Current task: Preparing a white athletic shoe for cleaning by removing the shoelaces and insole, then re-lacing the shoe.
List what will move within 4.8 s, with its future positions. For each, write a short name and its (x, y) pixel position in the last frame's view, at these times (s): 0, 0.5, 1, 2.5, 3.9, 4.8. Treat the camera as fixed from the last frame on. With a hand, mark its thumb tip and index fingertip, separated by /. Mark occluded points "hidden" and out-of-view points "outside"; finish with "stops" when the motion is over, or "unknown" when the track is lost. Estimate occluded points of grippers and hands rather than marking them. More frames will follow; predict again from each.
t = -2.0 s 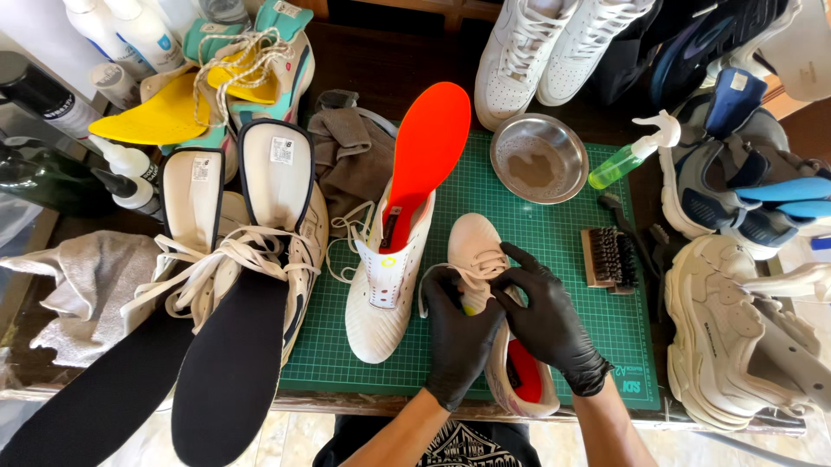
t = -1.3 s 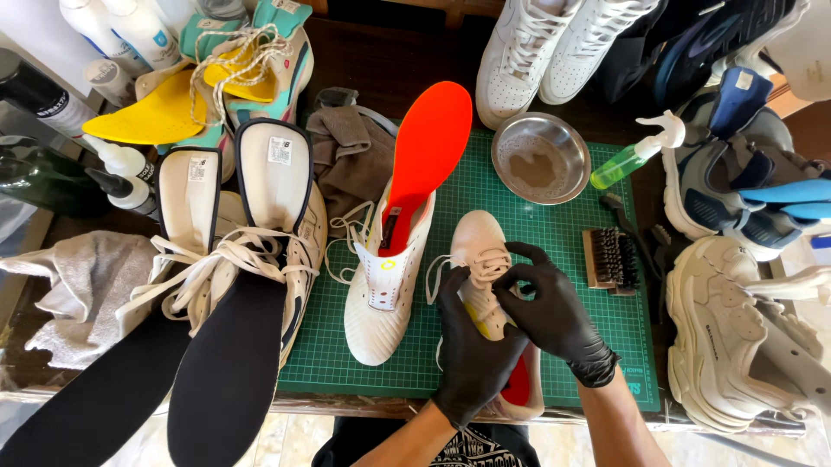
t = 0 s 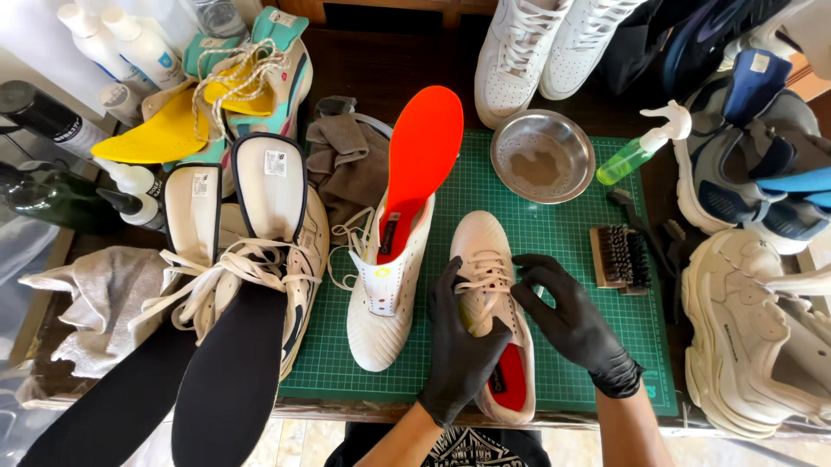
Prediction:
white athletic shoe with yellow logo and red lining: (493, 314) (494, 310) (510, 302) (504, 306) (497, 307) (495, 306)
white shoelace: (488, 275) (504, 288) (511, 288) (511, 276) stops
left hand: (500, 325)/(460, 260) (485, 306)/(460, 264) (506, 294)/(497, 265) (508, 313)/(509, 301) (514, 307)/(511, 297) (504, 306)/(503, 304)
right hand: (516, 290)/(519, 290) (576, 310)/(564, 303) (642, 331)/(641, 325) (527, 298)/(534, 298) (528, 310)/(528, 306) (509, 335)/(518, 294)

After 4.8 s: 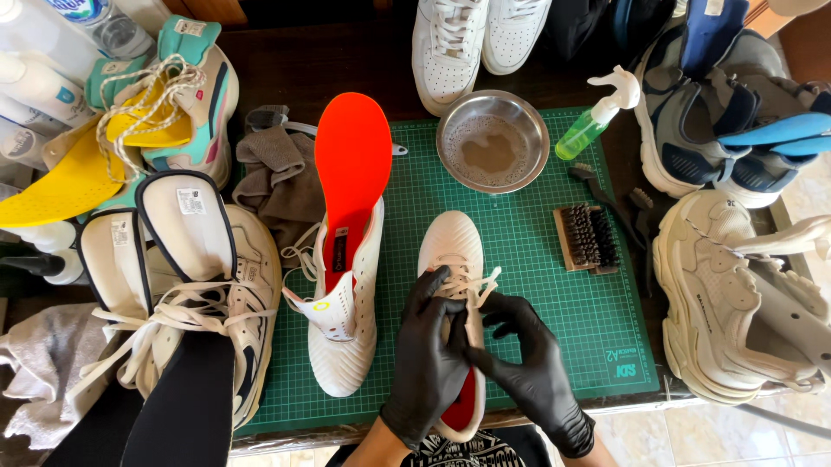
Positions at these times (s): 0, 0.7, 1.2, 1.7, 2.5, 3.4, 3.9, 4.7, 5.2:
white athletic shoe with yellow logo and red lining: (453, 319) (445, 325) (454, 313) (449, 310) (443, 320) (432, 339) (432, 339) (432, 339) (423, 327)
white shoelace: (465, 283) (452, 311) (453, 311) (449, 284) (440, 286) (414, 294) (416, 294) (379, 294) (418, 284)
left hand: (463, 316)/(462, 315) (392, 363)/(410, 356) (346, 434)/(339, 434) (451, 333)/(425, 281) (424, 315)/(427, 322) (358, 362)/(348, 327) (356, 400)/(350, 381) (415, 432)/(413, 426) (412, 308)/(412, 315)
right hand: (469, 349)/(478, 301) (487, 338)/(484, 297) (509, 322)/(509, 297) (482, 316)/(486, 305) (463, 324)/(449, 303) (449, 273)/(439, 258) (436, 262)/(429, 253) (402, 281)/(383, 239) (450, 309)/(446, 299)

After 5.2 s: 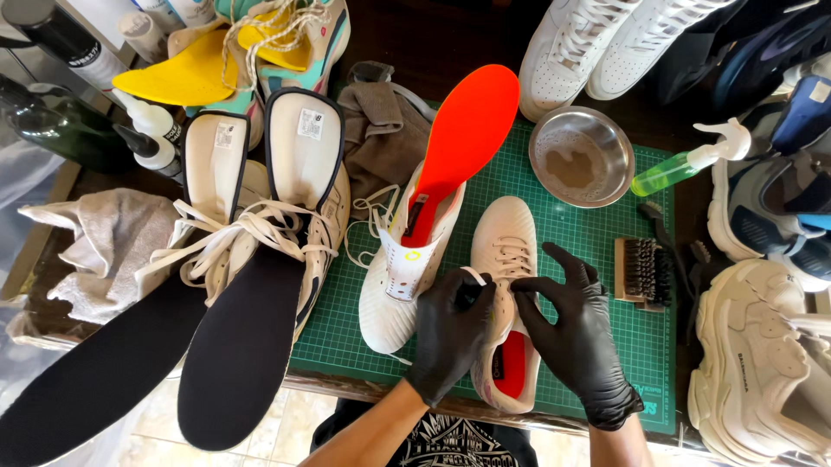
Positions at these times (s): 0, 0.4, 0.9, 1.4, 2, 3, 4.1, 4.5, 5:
white athletic shoe with yellow logo and red lining: (506, 305) (499, 302) (504, 302) (509, 304) (504, 302) (503, 303) (519, 305) (513, 307) (530, 314)
white shoelace: (504, 266) (501, 262) (501, 263) (507, 264) (502, 265) (518, 292) (526, 276) (529, 284) (532, 296)
left hand: (493, 286)/(490, 293) (491, 279)/(487, 288) (498, 280)/(492, 293) (499, 278)/(495, 299) (499, 282)/(501, 297) (491, 307)/(486, 295) (502, 312)/(497, 272) (512, 330)/(485, 266) (500, 338)/(503, 311)
right hand: (520, 299)/(516, 289) (512, 297)/(507, 282) (510, 292)/(502, 280) (515, 301)/(507, 288) (510, 297)/(502, 282) (766, 355)/(773, 354) (538, 322)/(549, 274) (559, 322)/(544, 303) (572, 335)/(579, 303)

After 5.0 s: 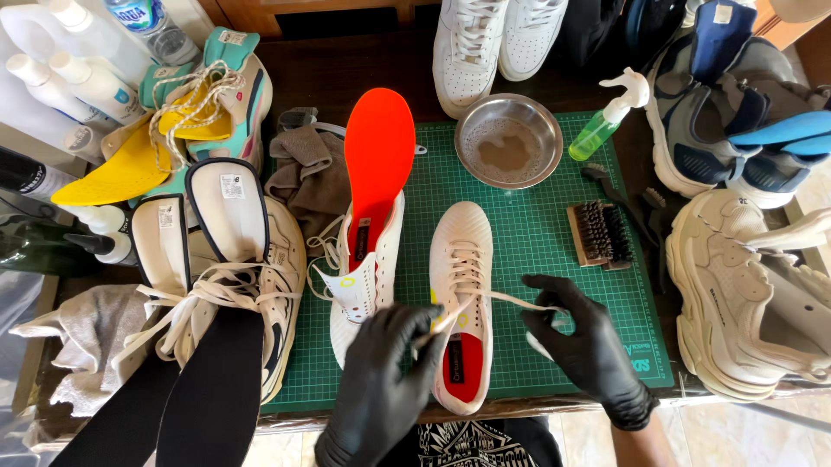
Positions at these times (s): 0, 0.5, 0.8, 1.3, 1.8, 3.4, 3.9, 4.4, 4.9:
white shoelace: (473, 292) (566, 309) (566, 306) (517, 275) (495, 294) (486, 294) (482, 293) (477, 291) (456, 306)
left hand: (442, 341)/(438, 314) (551, 334)/(563, 289) (553, 296)/(568, 286) (498, 236)/(516, 230) (483, 284)/(468, 247) (478, 319)/(473, 310) unknown
right hand: (527, 318)/(525, 286) (602, 322)/(592, 306) (609, 329)/(589, 318) (562, 338)/(555, 327) (517, 343)/(516, 334) (486, 326)/(494, 321) unknown

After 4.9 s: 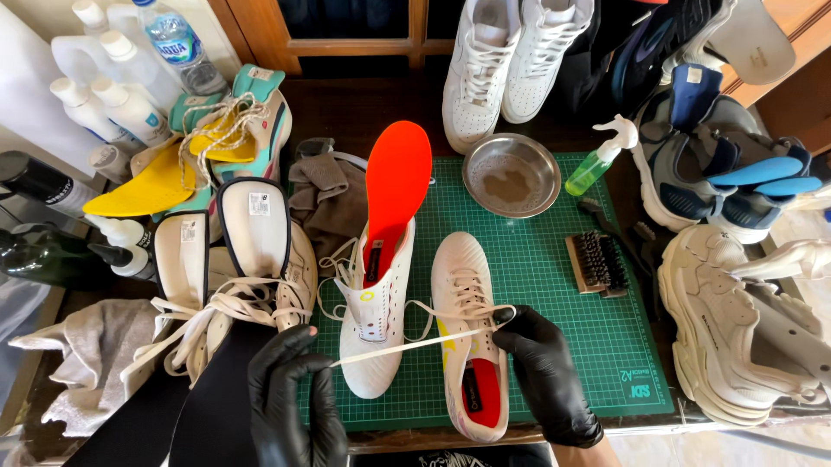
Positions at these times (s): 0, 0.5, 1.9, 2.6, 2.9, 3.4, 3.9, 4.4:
white shoelace: (465, 330) (460, 328) (472, 336) (461, 333) (462, 327) (463, 322) (469, 310) (466, 308)
left hand: (322, 367)/(332, 359) (365, 451)/(350, 433) (436, 359)/(440, 329) (438, 358)/(442, 326) (422, 372)/(420, 357) (439, 414)/(442, 399) (462, 345)/(461, 343) (463, 335)/(460, 346)
right hand: (494, 337)/(498, 324) (483, 348)/(492, 316) (503, 352)/(489, 357) (475, 325)/(468, 317) (484, 311)/(478, 302) (471, 290)/(462, 284) (498, 342)/(492, 328) (484, 356)/(479, 336)

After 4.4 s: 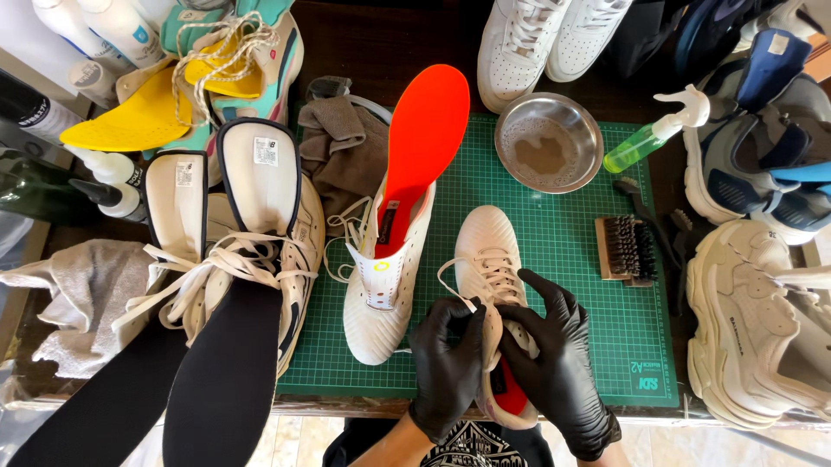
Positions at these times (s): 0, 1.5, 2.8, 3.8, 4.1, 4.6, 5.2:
white athletic shoe with yellow logo and red lining: (495, 315) (488, 318) (503, 297) (521, 298) (513, 296) stops
white shoelace: (488, 282) (502, 313) (562, 303) (524, 270) (512, 275) stops
left hand: (482, 309)/(478, 321) (476, 323)/(467, 327) (547, 314)/(571, 278) (529, 327)/(530, 315) (527, 322)/(521, 311) stops
right hand: (499, 332)/(497, 310) (663, 352)/(661, 360) (571, 316)/(574, 284) (550, 317)/(558, 309) (532, 303)/(543, 302) (528, 305)/(538, 311) (530, 307)/(526, 306)

